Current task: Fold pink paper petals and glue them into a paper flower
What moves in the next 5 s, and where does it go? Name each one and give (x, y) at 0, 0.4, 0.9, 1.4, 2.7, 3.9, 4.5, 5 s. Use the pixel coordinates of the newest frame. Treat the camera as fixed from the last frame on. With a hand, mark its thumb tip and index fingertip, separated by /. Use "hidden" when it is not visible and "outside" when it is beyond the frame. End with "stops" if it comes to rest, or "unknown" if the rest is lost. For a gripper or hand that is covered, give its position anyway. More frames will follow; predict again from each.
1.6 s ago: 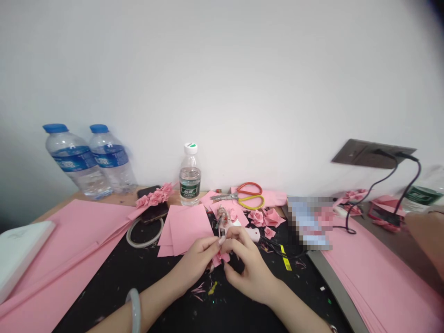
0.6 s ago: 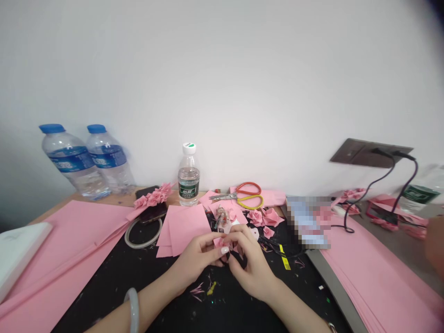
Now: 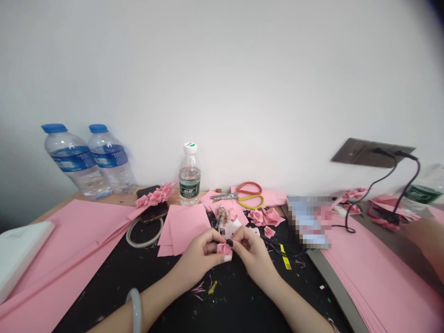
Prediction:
left hand: (232, 258)/(225, 246) (230, 260)/(225, 246) (230, 261)/(225, 248) (228, 248)/(220, 237) (227, 248)/(223, 239) (229, 257)/(228, 246) (228, 260)/(228, 249) (227, 260)/(229, 260)
right hand: (231, 239)/(235, 247) (229, 238)/(236, 247) (230, 238)/(238, 249) (236, 240)/(227, 236) (236, 239)/(225, 233) (228, 244)/(228, 248) (228, 243)/(232, 250) (229, 241)/(236, 252)

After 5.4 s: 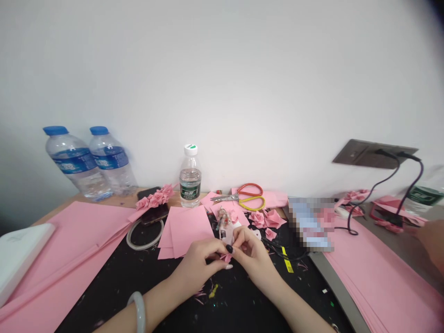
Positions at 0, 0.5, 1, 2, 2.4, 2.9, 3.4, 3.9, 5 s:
small pink paper flower: (226, 258) (225, 245) (223, 249) (224, 241) (224, 245) (226, 251) (227, 253) (223, 248) (222, 242)
left hand: (229, 263)/(230, 264) (228, 255)/(227, 248) (226, 255)/(227, 252) (225, 244)/(222, 238) (228, 253)/(226, 240) (228, 259)/(226, 251) (227, 260)/(229, 251) (227, 254)/(226, 245) (227, 249)/(220, 237)
right hand: (230, 244)/(238, 252) (239, 241)/(232, 240) (233, 246)/(223, 243) (238, 241)/(229, 234) (233, 246)/(228, 242) (233, 243)/(235, 251) (232, 240)/(237, 247) (234, 244)/(225, 240) (234, 244)/(225, 238)

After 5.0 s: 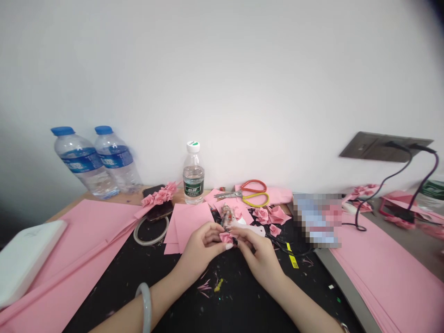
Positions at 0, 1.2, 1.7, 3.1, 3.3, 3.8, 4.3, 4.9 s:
small pink paper flower: (226, 238) (228, 249) (228, 248) (232, 254) (232, 255) (231, 253) (226, 241) (226, 246)
left hand: (231, 245)/(225, 233) (234, 258)/(229, 245) (235, 258)/(233, 247) (233, 260)/(233, 257) (234, 259)/(234, 261) (233, 257)/(233, 257) (232, 248)/(228, 240) (230, 252)/(229, 247)
right hand: (239, 240)/(230, 234) (235, 244)/(235, 252) (235, 246)/(236, 252) (233, 242)/(238, 243) (234, 241)/(237, 246) (234, 240)/(242, 250) (240, 240)/(234, 237) (237, 242)/(228, 240)

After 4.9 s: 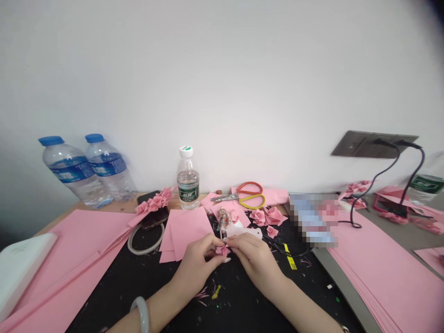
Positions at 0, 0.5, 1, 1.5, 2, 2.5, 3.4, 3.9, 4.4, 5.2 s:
small pink paper flower: (223, 251) (222, 249) (229, 263) (229, 265) (222, 248) (222, 251) (222, 249) (220, 242) (221, 241) (227, 253)
left hand: (227, 257)/(226, 252) (228, 256)/(224, 248) (235, 275)/(226, 258) (233, 277)/(226, 259) (230, 255)/(221, 248) (227, 257)/(226, 252) (227, 255)/(226, 250) (224, 248)/(223, 234) (224, 248)/(223, 239) (229, 262)/(229, 249)
right hand: (233, 247)/(224, 245) (234, 247)/(229, 245) (233, 249)/(237, 263) (232, 247)/(242, 265) (235, 247)/(226, 244) (233, 247)/(225, 247) (234, 248)/(225, 244) (235, 247)/(227, 241) (236, 246)/(227, 242) (232, 249)/(234, 252)

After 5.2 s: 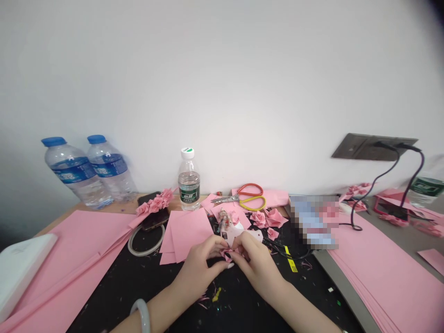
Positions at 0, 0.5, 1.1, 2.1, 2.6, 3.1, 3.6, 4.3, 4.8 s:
small pink paper flower: (228, 255) (228, 257) (229, 258) (224, 243) (226, 245) (229, 247) (226, 249) (226, 251) (226, 246)
left hand: (230, 264)/(230, 251) (230, 263)/(230, 252) (230, 265)/(232, 255) (228, 249)/(224, 235) (225, 241)/(223, 237) (228, 244)/(224, 240) (226, 243)/(230, 240) (225, 244)/(231, 245) (225, 241)/(229, 232)
right hand: (232, 251)/(234, 255) (234, 249)/(235, 252) (234, 247)/(237, 253) (235, 254)/(229, 246) (236, 254)/(229, 246) (236, 252)/(230, 252) (235, 258)/(229, 250) (234, 258)/(228, 258) (235, 253)/(227, 246)

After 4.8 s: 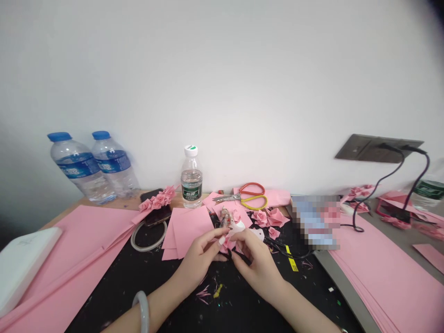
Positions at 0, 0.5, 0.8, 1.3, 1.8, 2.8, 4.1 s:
small pink paper flower: (228, 243) (228, 248) (225, 245) (212, 226) (206, 220) (209, 225) (213, 228)
white hot glue gun: (234, 227) (234, 227) (234, 227) (234, 231) (247, 213) (242, 224) (249, 217)
left hand: (226, 238)/(231, 230) (228, 240)/(234, 244) (233, 249)/(234, 243) (215, 229)/(214, 222) (210, 223)/(206, 218) (213, 230)/(211, 222) (217, 231)/(214, 225)
right hand: (236, 251)/(229, 243) (237, 255)/(230, 253) (236, 255)/(229, 254) (250, 241)/(241, 220) (252, 227)/(248, 211) (242, 235)/(238, 229) (248, 228)/(244, 215)

